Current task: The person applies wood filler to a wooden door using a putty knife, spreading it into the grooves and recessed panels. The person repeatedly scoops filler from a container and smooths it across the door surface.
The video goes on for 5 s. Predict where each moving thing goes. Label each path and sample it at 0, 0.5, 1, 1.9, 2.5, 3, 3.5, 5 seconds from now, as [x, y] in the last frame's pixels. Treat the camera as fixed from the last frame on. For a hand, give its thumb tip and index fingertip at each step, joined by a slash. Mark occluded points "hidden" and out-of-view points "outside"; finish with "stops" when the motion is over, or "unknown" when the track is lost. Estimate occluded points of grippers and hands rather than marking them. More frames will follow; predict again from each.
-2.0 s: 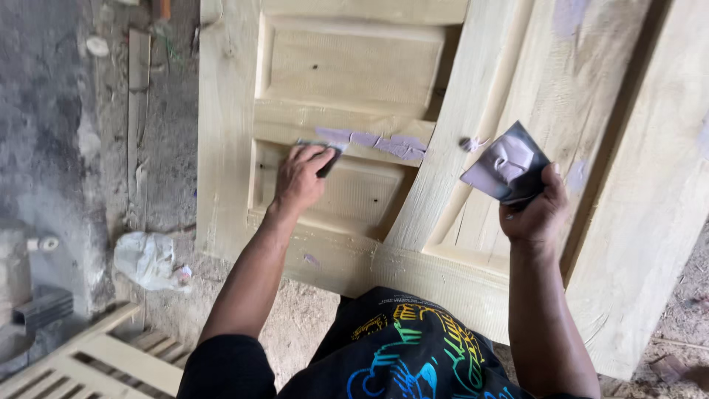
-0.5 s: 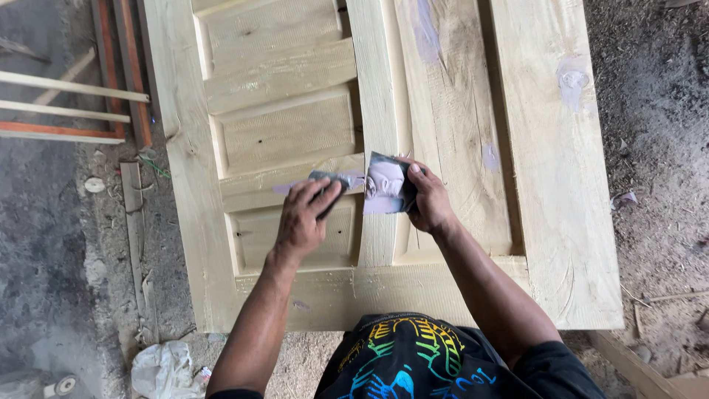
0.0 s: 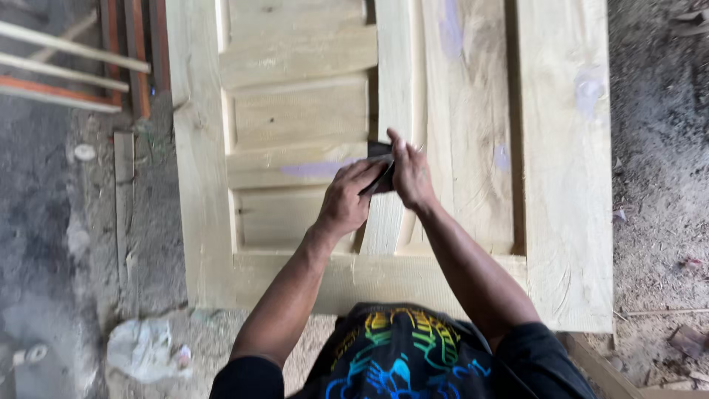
metal putty scraper blade: [377, 177] [346, 173] [365, 179] [448, 213] [437, 153] [440, 91] [449, 52] [515, 269]
metal plate with lilac filler: [381, 161] [399, 126] [408, 175] [572, 230] [575, 247] [571, 252] [572, 251] [657, 360]
left hand: [376, 187]/[386, 166] [338, 187]/[353, 173] [361, 196]/[375, 178] [425, 221]/[451, 230] [420, 154]/[439, 167] [414, 98]/[442, 104] [435, 55]/[448, 49] [494, 268]/[518, 278]
right hand: [400, 142]/[393, 134] [443, 102]/[415, 102] [457, 152]/[423, 142] [613, 250]/[601, 234] [616, 263]/[602, 244] [607, 266]/[597, 259] [610, 264]/[597, 251] [703, 393]/[689, 360]

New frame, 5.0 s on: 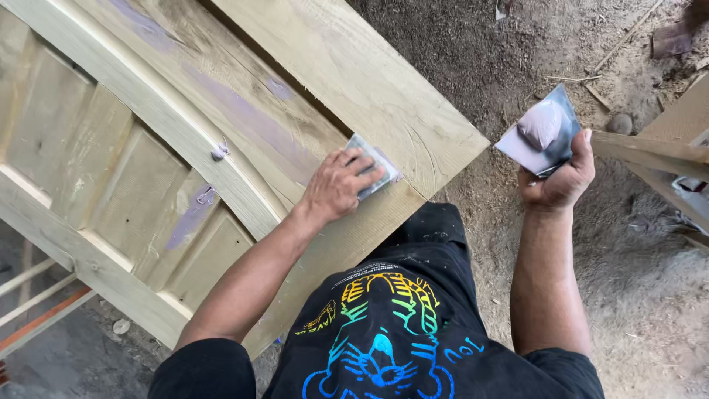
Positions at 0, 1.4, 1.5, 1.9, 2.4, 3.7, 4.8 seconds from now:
metal putty scraper blade: [370, 166] [318, 179] [289, 160] [285, 174] [191, 143] [241, 64] [226, 49]
metal plate with lilac filler: [542, 132] [452, 109] [430, 106] [375, 109] [286, 130] [342, 45] [357, 63]
left hand: [355, 182]/[379, 172] [310, 199]/[326, 184] [279, 171]/[296, 155] [278, 187]/[292, 171] [202, 177]/[211, 165] [258, 85]/[241, 62] [228, 63]/[228, 45]
right hand: [592, 129]/[569, 106] [489, 92]/[463, 80] [462, 85]/[436, 77] [398, 81]/[380, 78] [276, 87]/[272, 100] [355, 15]/[342, 23] [378, 34]/[364, 32]

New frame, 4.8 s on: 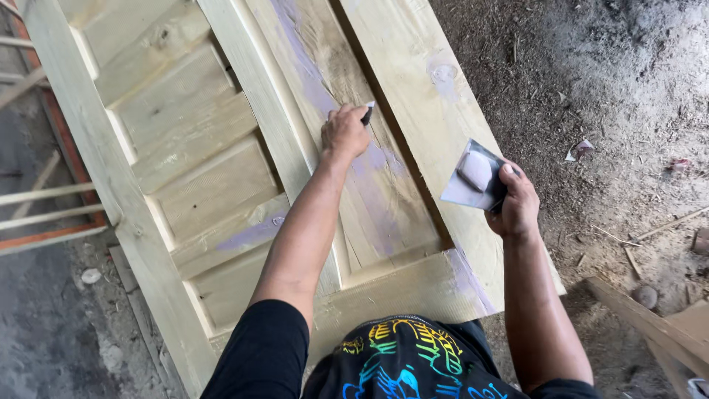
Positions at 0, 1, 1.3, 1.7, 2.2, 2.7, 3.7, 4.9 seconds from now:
metal putty scraper blade: [366, 113] [406, 232] [333, 108] [382, 188] [327, 76] [295, 60] [349, 75] [358, 66]
metal plate with lilac filler: [476, 176] [468, 212] [526, 208] [490, 202] [492, 196] [486, 196] [483, 196] [484, 190]
left hand: [361, 125]/[367, 111] [403, 252]/[419, 244] [326, 116]/[342, 100] [384, 201]/[390, 183] [319, 88]/[327, 64] [300, 78]/[302, 68] [346, 85]/[354, 67] [339, 95]/[369, 89]
right hand: [508, 165]/[494, 156] [491, 193]/[476, 175] [571, 191]/[548, 179] [522, 190]/[501, 183] [517, 188]/[499, 184] [511, 189]/[496, 176] [504, 182]/[489, 171] [506, 184]/[491, 172]

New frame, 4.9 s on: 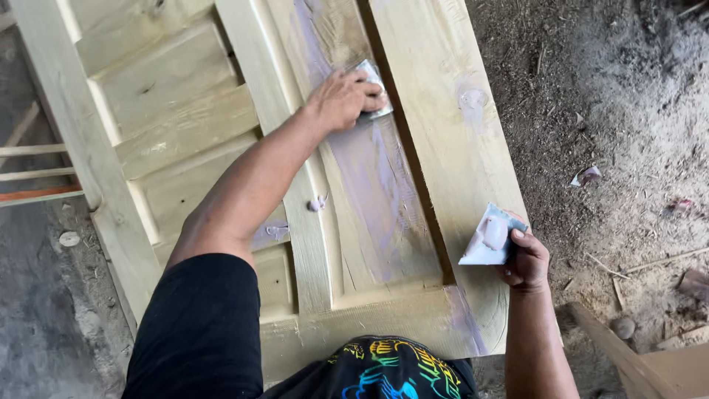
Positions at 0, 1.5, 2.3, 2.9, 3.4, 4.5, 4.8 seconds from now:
metal putty scraper blade: [372, 91] [335, 207] [331, 218] [308, 236] [296, 305] [259, 255] [274, 223]
metal plate with lilac filler: [493, 236] [441, 341] [416, 331] [376, 311] [328, 285] [406, 318] [393, 343]
left hand: [349, 120]/[382, 116] [324, 195]/[337, 204] [322, 212]/[321, 210] [280, 231]/[288, 242] [294, 332]/[301, 318] [243, 267]/[272, 258] [252, 231]/[282, 235]
right hand: [518, 235]/[502, 217] [465, 345]/[463, 326] [438, 330]/[433, 313] [394, 310]/[388, 292] [344, 282]/[340, 266] [425, 318]/[417, 297] [413, 345]/[408, 320]

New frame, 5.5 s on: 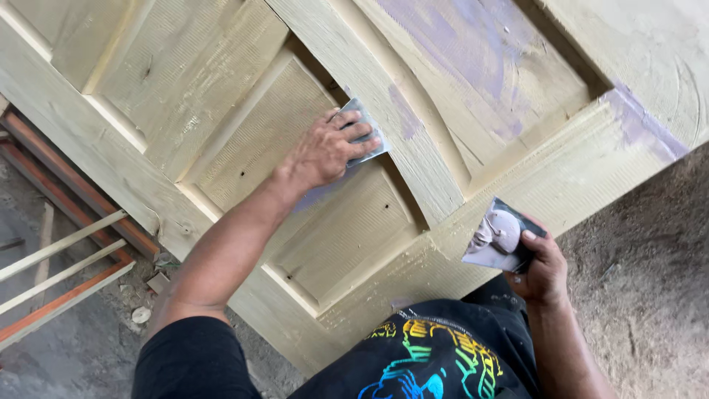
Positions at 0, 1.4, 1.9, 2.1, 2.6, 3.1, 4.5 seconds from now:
metal putty scraper blade: [361, 133] [317, 198] [381, 122] [409, 141] [453, 232] [462, 222] [371, 236]
metal plate with lilac filler: [501, 236] [549, 217] [593, 194] [590, 193] [573, 173] [561, 160] [487, 220]
left hand: [350, 144]/[373, 146] [336, 194]/[314, 176] [402, 135]/[389, 128] [419, 162]/[417, 134] [486, 250]/[461, 214] [484, 238]/[464, 201] [376, 246]/[384, 225]
right hand: [528, 233]/[516, 212] [583, 207]/[554, 184] [631, 182]/[599, 161] [627, 177]/[592, 158] [610, 157]/[574, 144] [597, 138]/[555, 133] [539, 208]/[503, 191]

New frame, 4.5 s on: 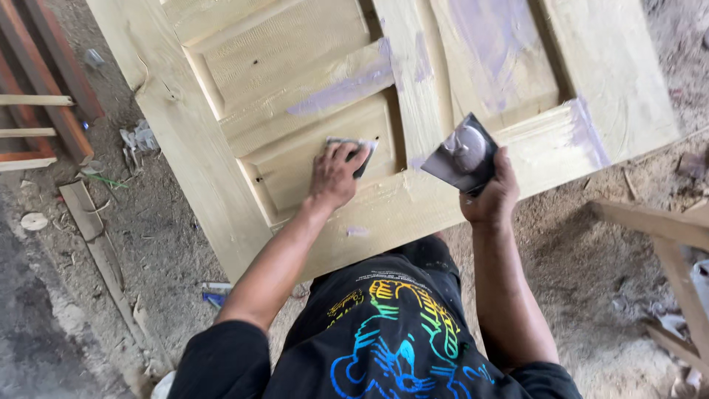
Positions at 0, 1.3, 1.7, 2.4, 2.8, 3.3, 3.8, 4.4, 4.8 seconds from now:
metal putty scraper blade: [353, 155] [361, 148] [353, 145] [366, 168] [384, 202] [280, 233] [300, 214] [280, 198] [264, 186]
metal plate with lilac filler: [463, 154] [492, 175] [506, 173] [487, 171] [456, 173] [365, 184] [299, 145] [298, 127] [280, 85]
left hand: [353, 167]/[369, 148] [368, 168]/[368, 137] [351, 163]/[355, 135] [368, 172]/[371, 162] [383, 221]/[385, 189] [266, 240]/[271, 217] [342, 268]/[315, 237] [296, 238]/[291, 191] [279, 201]/[262, 194]
right hand: [508, 147]/[483, 133] [527, 163]/[506, 155] [545, 162]/[522, 153] [524, 159]/[497, 152] [480, 150]/[459, 147] [380, 156]/[357, 151] [320, 97]/[286, 105] [304, 92]/[285, 102] [294, 52]/[279, 54]

